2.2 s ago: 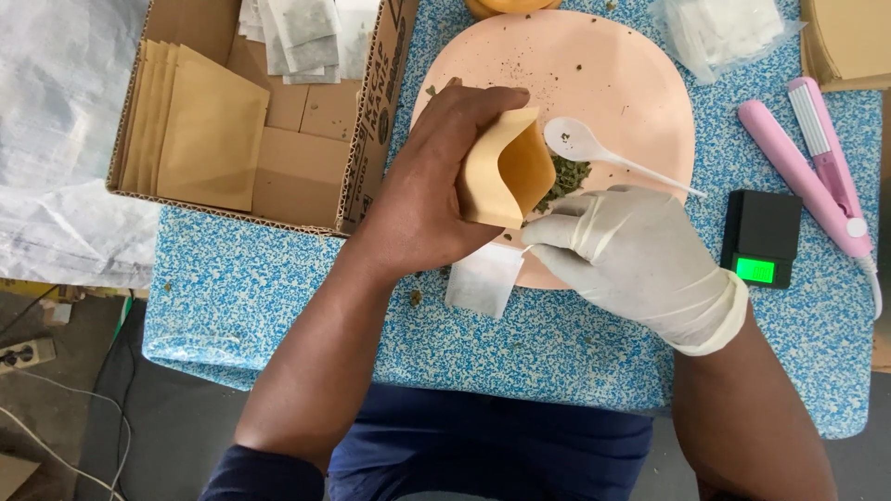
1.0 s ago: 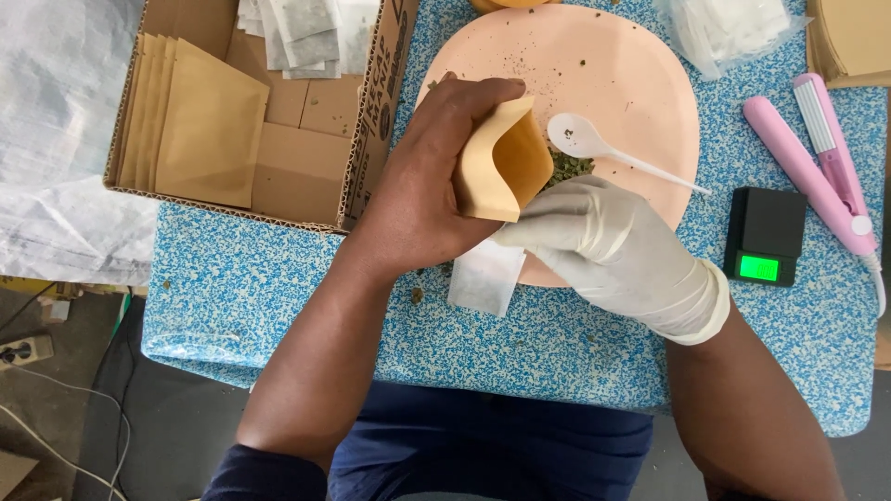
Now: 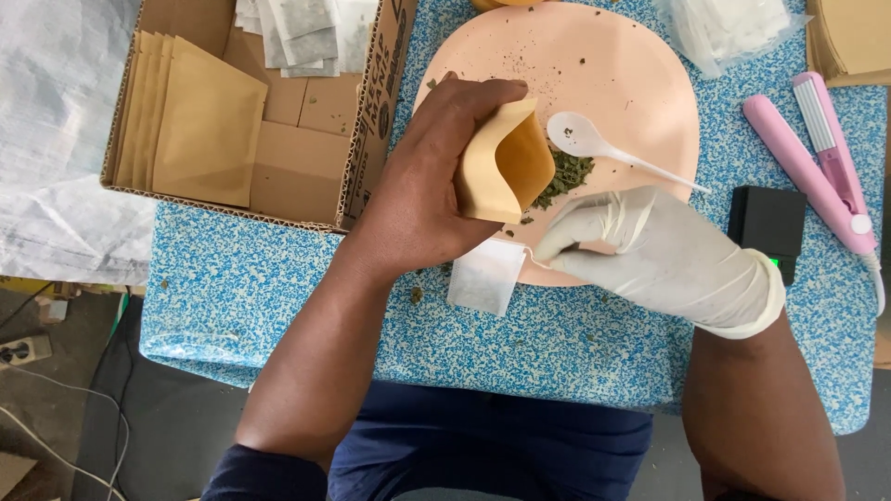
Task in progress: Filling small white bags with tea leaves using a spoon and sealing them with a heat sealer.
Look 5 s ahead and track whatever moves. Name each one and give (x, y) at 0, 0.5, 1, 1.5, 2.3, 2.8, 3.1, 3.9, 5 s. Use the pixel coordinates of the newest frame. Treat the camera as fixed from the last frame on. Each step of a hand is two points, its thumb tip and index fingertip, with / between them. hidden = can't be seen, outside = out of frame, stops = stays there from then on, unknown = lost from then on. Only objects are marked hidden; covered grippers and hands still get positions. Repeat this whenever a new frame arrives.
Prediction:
brown paper pouch: (501, 161) (501, 157) (499, 157) (501, 159) (499, 158) (506, 151) (518, 157) (526, 156) (533, 161)
filled white tea bag: (486, 276) (486, 276) (486, 276) (483, 277) (501, 270) (645, 134) (635, 137) (621, 133) (591, 149)
left hand: (508, 197)/(515, 93) (510, 185)/(513, 89) (516, 189)/(512, 88) (506, 198)/(516, 91) (518, 194)/(512, 91) (516, 188)/(507, 85) (526, 208)/(520, 92) (531, 203)/(520, 88) (529, 198)/(527, 95)
right hand: (557, 260)/(537, 269) (518, 279)/(491, 291) (538, 237)/(526, 227) (500, 268)/(481, 222) (511, 265)/(520, 268) (682, 136)/(689, 109) (663, 135)/(667, 105) (643, 135)/(637, 132) (612, 159)/(607, 137)

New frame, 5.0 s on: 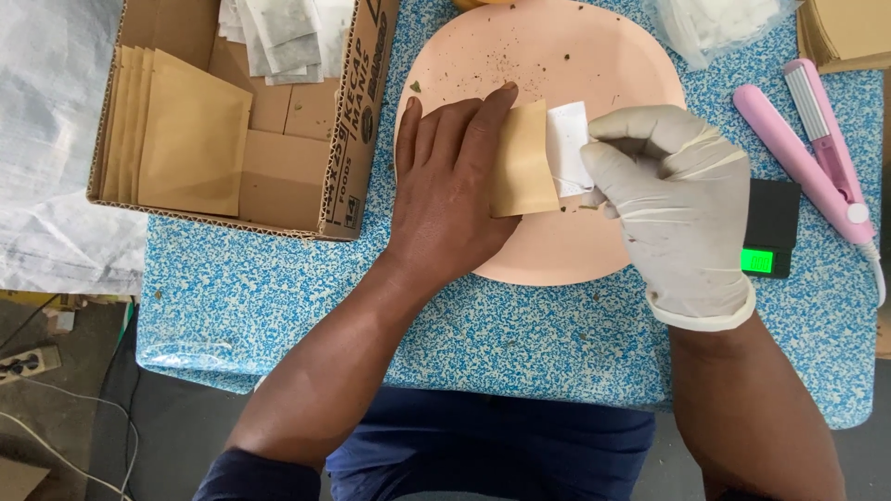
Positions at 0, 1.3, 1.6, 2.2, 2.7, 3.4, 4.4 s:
brown paper pouch: (515, 160) (521, 176) (520, 182) (521, 228) (532, 179) (536, 186) (541, 180)
left hand: (513, 197)/(504, 94) (522, 211)/(522, 106) (520, 224)/(530, 110) (527, 258)/(567, 162) (473, 199)/(523, 135) (454, 197)/(526, 134) (473, 166)/(530, 131)
right hand: (592, 156)/(586, 134) (575, 172)/(567, 140) (587, 186)/(567, 190) (539, 218)/(544, 235) (547, 199)/(572, 213) (560, 202)/(556, 116) (572, 189)/(575, 181)

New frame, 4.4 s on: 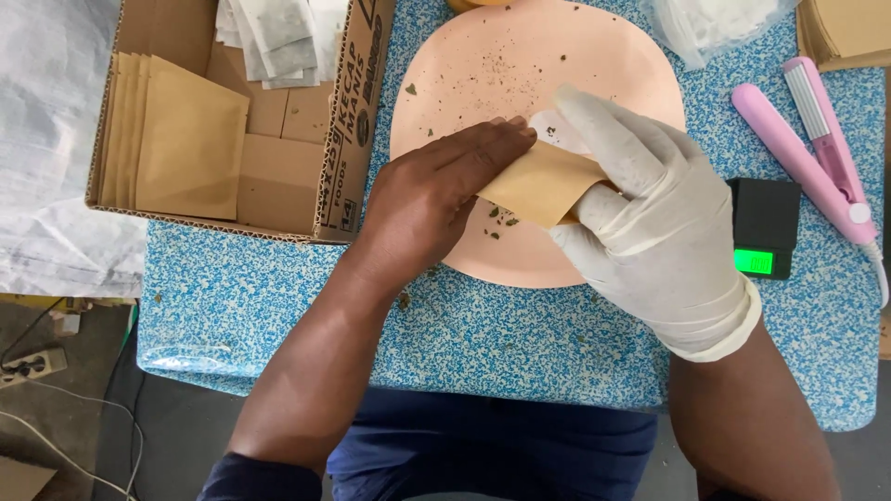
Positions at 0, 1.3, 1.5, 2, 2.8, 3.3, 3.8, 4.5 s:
brown paper pouch: (536, 182) (524, 151) (521, 159) (552, 184) (523, 169) (514, 185) (513, 175) (511, 172)
left hand: (468, 168)/(525, 133) (431, 156)/(491, 102) (437, 153)/(498, 108) (495, 218)/(536, 139) (505, 180)/(493, 161) (494, 164)/(499, 160) (488, 153)/(495, 151) (492, 147)/(493, 141)
right hand: (567, 191)/(570, 182) (594, 160)/(602, 159) (602, 153)/(605, 137) (612, 171)/(579, 179) (576, 181)/(609, 105) (558, 174)/(587, 96) (561, 159)/(602, 86) (881, 84)/(886, 44)

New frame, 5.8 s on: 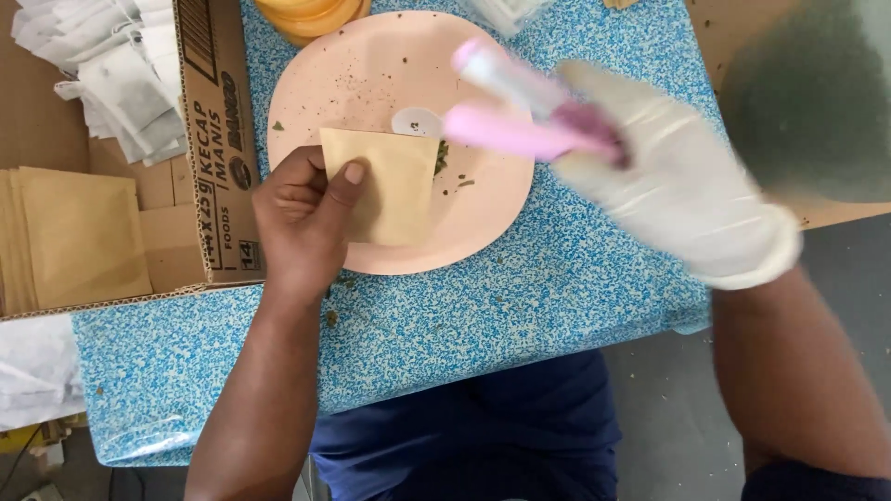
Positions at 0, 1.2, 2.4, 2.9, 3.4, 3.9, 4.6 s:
brown paper pouch: (383, 185) (395, 203) (394, 205) (397, 201) (397, 183) (402, 179) (402, 172)
pink heat sealer: (557, 122) (444, 161) (442, 162) (441, 160) (442, 145) (448, 141) (452, 133)
left hand: (358, 167)/(361, 156) (372, 180)/(371, 162) stops
right hand: (563, 155)/(565, 64) (439, 182)/(432, 142) (439, 184)/(429, 132) (435, 175)/(437, 140) (436, 163)/(449, 137) (443, 159)/(455, 138) (448, 149)/(459, 129)

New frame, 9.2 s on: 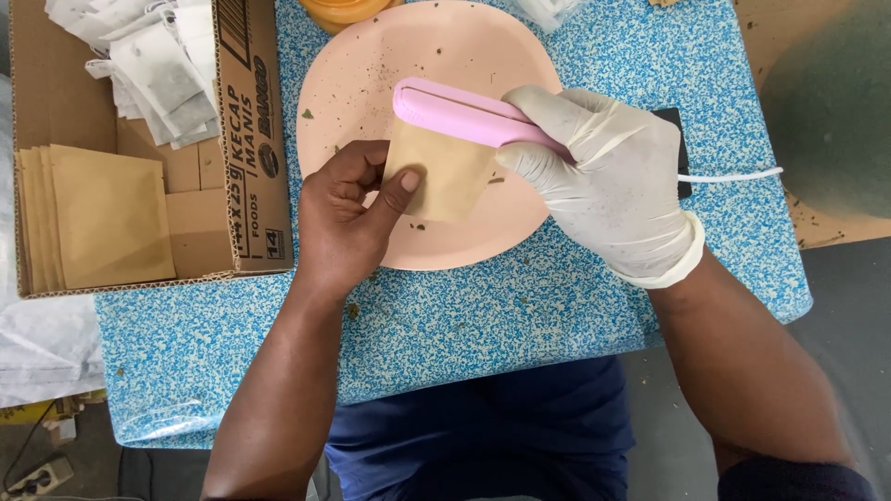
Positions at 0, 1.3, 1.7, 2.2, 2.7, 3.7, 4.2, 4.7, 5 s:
brown paper pouch: (440, 161) (440, 162) (440, 164) (440, 164) (441, 164) (428, 144) (431, 146) (426, 142) (413, 135)
pink heat sealer: (500, 120) (500, 122) (498, 125) (497, 124) (499, 124) (700, 42) (698, 59) (699, 70) (699, 70)
left hand: (413, 174)/(410, 159) (413, 174)/(410, 160) (413, 175)/(409, 159) (416, 176)/(413, 159) (415, 174)/(414, 160) (399, 162)/(399, 139) (401, 164)/(401, 139) (397, 163)/(393, 138) (386, 158)/(382, 136)
right hand: (496, 141)/(506, 110) (494, 145)/(506, 115) (493, 145)/(506, 118) (491, 144)/(504, 116) (497, 142)/(505, 120) (692, 65)/(700, 32) (674, 77)/(714, 39) (557, 102)/(566, 50) (437, 158)/(427, 119)

